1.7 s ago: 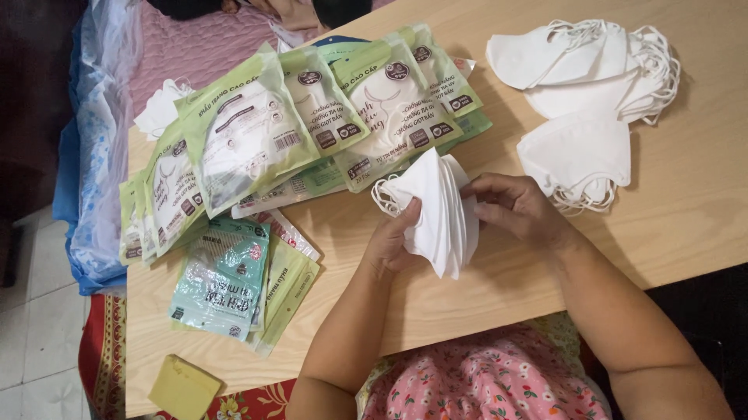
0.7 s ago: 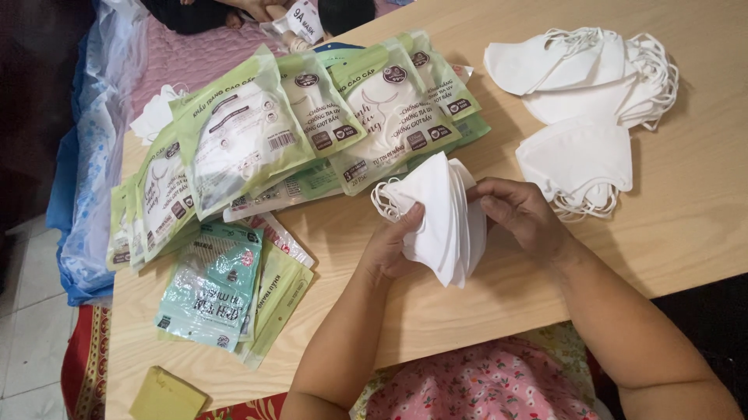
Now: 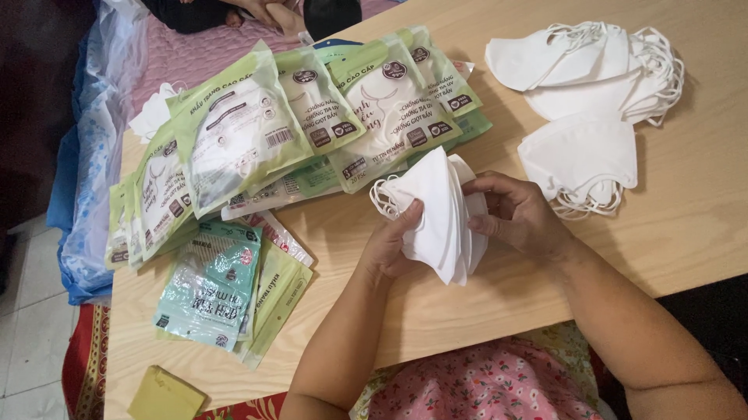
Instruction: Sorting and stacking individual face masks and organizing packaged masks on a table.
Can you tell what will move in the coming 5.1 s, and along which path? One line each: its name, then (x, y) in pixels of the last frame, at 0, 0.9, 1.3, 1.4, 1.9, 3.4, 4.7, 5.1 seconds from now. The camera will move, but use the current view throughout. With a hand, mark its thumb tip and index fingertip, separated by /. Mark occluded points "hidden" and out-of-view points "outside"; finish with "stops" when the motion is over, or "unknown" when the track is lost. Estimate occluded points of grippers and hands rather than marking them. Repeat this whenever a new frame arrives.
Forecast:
bunch of folded white masks: (441, 216) (442, 213) (443, 213) (445, 216) (445, 216) (508, 221) (556, 199) (562, 194)
teal mask pouch: (209, 283) (209, 283) (209, 283) (209, 283) (209, 283) (209, 283) (390, 232) (388, 230)
left hand: (428, 201)/(431, 191) (424, 192)/(429, 195) (425, 193)/(428, 193) (429, 195)/(430, 191) (429, 198)/(431, 194) (413, 273)/(396, 223) (414, 301)/(395, 265) (389, 292)/(396, 284)
right hand: (467, 219)/(460, 192) (471, 235)/(462, 186) (469, 235)/(461, 182) (464, 226)/(463, 165) (474, 200)/(460, 193) (526, 228)/(534, 195) (573, 226)/(590, 199) (577, 224)/(598, 209)

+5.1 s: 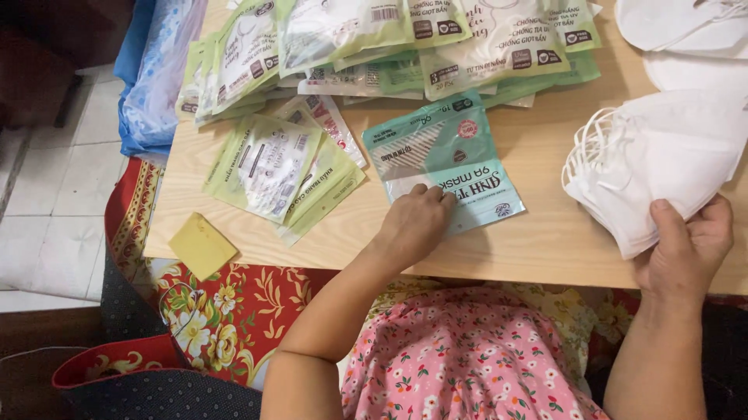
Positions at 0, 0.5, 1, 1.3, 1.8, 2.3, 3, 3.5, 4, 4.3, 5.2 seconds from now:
bunch of folded white masks: (654, 166) (657, 171) (531, 270) (512, 287) (543, 250) (533, 231) hidden hidden hidden hidden hidden
teal mask pouch: (444, 163) (424, 164) (437, 182) (456, 178) (446, 180) (471, 174) (490, 230) (494, 210) (498, 217) (504, 224) (545, 280)
left hand: (434, 215)/(443, 209) (452, 211)/(442, 218) (484, 236)/(487, 199) (487, 223)/(490, 198) (485, 217)/(483, 194) (501, 225)/(500, 186) (575, 289)/(577, 228) (533, 277)/(531, 210) (524, 276)/(534, 209) (544, 288)/(532, 215) (508, 277)/(521, 242)
right hand: (658, 201)/(688, 191) (659, 207)/(682, 189) (560, 263)/(540, 213) (524, 264)/(496, 232) (578, 247)/(571, 204) (538, 237)/(551, 216) (540, 210)/(538, 194) (509, 235)/(517, 191) (503, 273)/(533, 197) (531, 337)/(559, 267) (585, 264)/(609, 240)

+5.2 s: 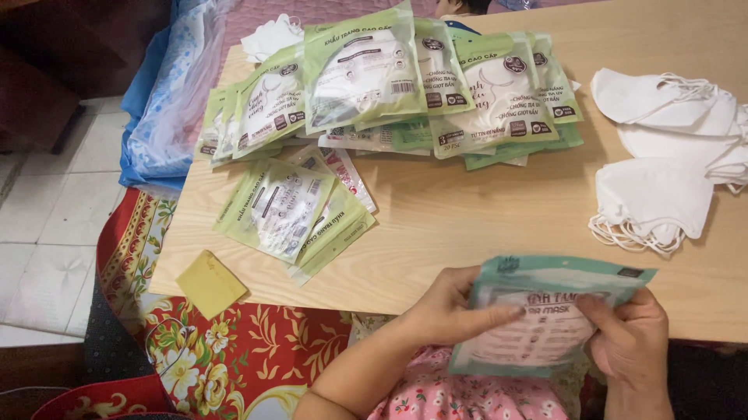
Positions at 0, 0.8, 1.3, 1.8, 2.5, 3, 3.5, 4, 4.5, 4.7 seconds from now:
teal mask pouch: (545, 317) (241, 211) (134, 281) (210, 150) (281, 90) stops
empty light green mask pouch: (276, 207) (276, 207) (282, 202) (340, 216) (353, 210) (339, 195) (320, 199) (336, 190) stops
empty light green mask pouch: (334, 231) (334, 231) (322, 246) (374, 271) (388, 253) (405, 225) (367, 243) (373, 243) stops
white pouch with red lettering: (347, 177) (347, 177) (350, 177) (397, 176) (406, 198) stops
folded white face mask: hidden hidden hidden hidden hidden (636, 161) (633, 199) (573, 218) (556, 206) (556, 203)
folded white face mask: hidden hidden hidden hidden hidden hidden hidden (662, 185) (640, 195) (668, 184)
left hand: (517, 314)/(526, 282) (224, 248)/(225, 239) (123, 313)/(121, 300) (194, 161)/(182, 154) (263, 73)/(232, 59) (426, 256)/(415, 206) (372, 272)/(363, 213) (548, 207)/(547, 199) (535, 194)/(520, 162) (522, 198)/(544, 189)
right hand: (580, 302)/(600, 280) (406, 258)/(396, 229) (290, 229)/(301, 188) (362, 246)/(370, 206) (417, 262)/(416, 235) (604, 210)/(614, 193) (667, 207)/(711, 187) (607, 231)/(612, 228) (682, 200)/(691, 195) (713, 196)/(724, 191)

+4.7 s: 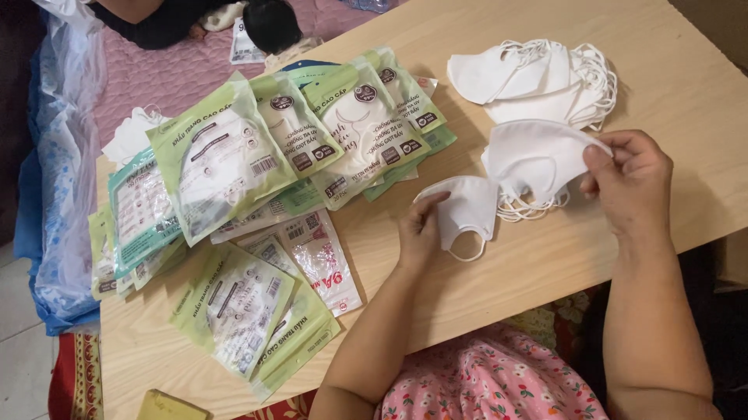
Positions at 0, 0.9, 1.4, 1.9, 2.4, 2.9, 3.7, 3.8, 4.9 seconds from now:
folded white face mask: (542, 156) (471, 216) hidden hidden hidden hidden hidden hidden hidden
folded white face mask: hidden (529, 160) (470, 217) (472, 222) hidden hidden hidden hidden hidden
folded white face mask: hidden hidden (529, 153) (526, 155) (507, 187) (473, 220) hidden hidden hidden
folded white face mask: hidden hidden hidden hidden hidden (531, 158) (552, 177) (481, 215) hidden
folded white face mask: hidden hidden hidden hidden hidden hidden hidden (556, 164) (481, 217)
left hand: (431, 211)/(446, 197) (441, 207)/(444, 180) (450, 203)/(448, 193) (446, 209)/(457, 203) (431, 195)/(449, 196) (449, 208)/(456, 201) (438, 197)/(451, 199) (453, 209)/(453, 199) (445, 206)/(452, 204)
right hand: (581, 153)/(587, 147) (552, 154)/(565, 139) (485, 210)/(493, 198) (544, 142)/(565, 111) (543, 172)/(550, 161) (549, 156)/(580, 122) (609, 152)/(616, 144) (525, 190)/(525, 181) (513, 194)/(514, 190)

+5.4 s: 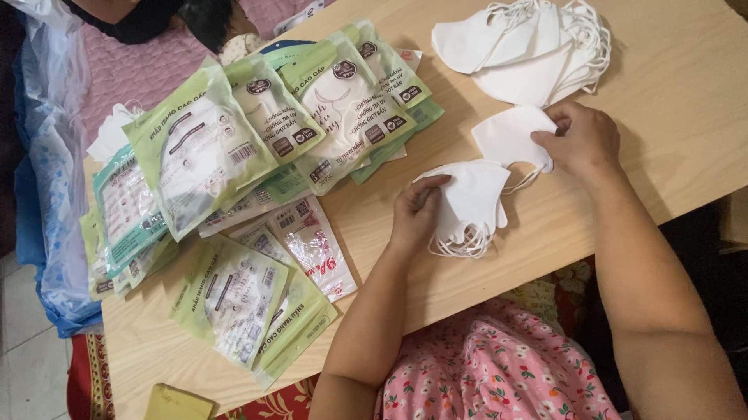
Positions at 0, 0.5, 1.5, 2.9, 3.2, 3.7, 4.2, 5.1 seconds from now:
folded white face mask: (514, 136) (484, 169) (490, 168) hidden hidden hidden hidden hidden
pile of white face masks: (528, 54) (528, 54) (592, 84) (640, 93) stops
folded white face mask: hidden hidden hidden (529, 68) (526, 82) (479, 158) hidden hidden
folded white face mask: hidden hidden hidden hidden hidden (543, 86) (574, 60) (483, 162)
left hand: (435, 190)/(448, 181) (453, 167)/(454, 185) (467, 164)/(473, 155) (450, 154)/(441, 150) (429, 144)/(450, 153) (453, 158)/(447, 144) (442, 157)/(448, 157) (459, 165)/(469, 160)
right hand: (537, 136)/(545, 125) (508, 163)/(518, 140) (553, 118)/(552, 81) (543, 95)/(540, 89) (586, 61)/(584, 56) (568, 119)/(554, 85) (636, 43)/(632, 39) (607, 87)/(591, 75)

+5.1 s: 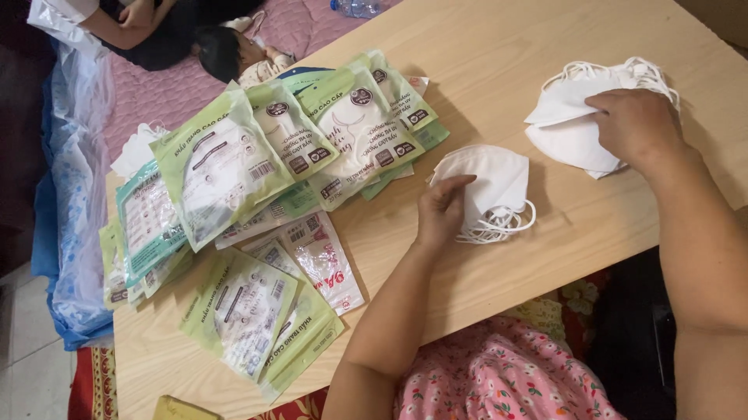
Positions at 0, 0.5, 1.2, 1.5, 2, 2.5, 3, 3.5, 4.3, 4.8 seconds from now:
folded white face mask: (573, 103) (529, 153) (481, 182) hidden hidden hidden hidden hidden hidden hidden
folded white face mask: hidden hidden (553, 157) (481, 184) (491, 187) (489, 186) (489, 184) hidden hidden hidden
small bunch of white masks: hidden hidden hidden (582, 131) (582, 131) (583, 122) (609, 108) (506, 188) (555, 178) (542, 182)
left hand: (463, 185)/(473, 180) (445, 170)/(466, 170) (450, 173)/(453, 190) (470, 177)/(454, 162) (466, 184)/(475, 179) (465, 184)/(473, 178) (463, 183)/(470, 174) (466, 178)/(470, 178) (465, 179)/(470, 178) (461, 179)/(462, 177)
right hand: (603, 113)/(588, 102) (559, 140)/(560, 116) (571, 133)/(570, 122) (500, 158)/(495, 149) (594, 168)/(594, 137) (594, 159)/(597, 149) (680, 93)/(686, 86) (535, 172)/(545, 164) (601, 150)/(618, 154) (568, 160)/(583, 159)

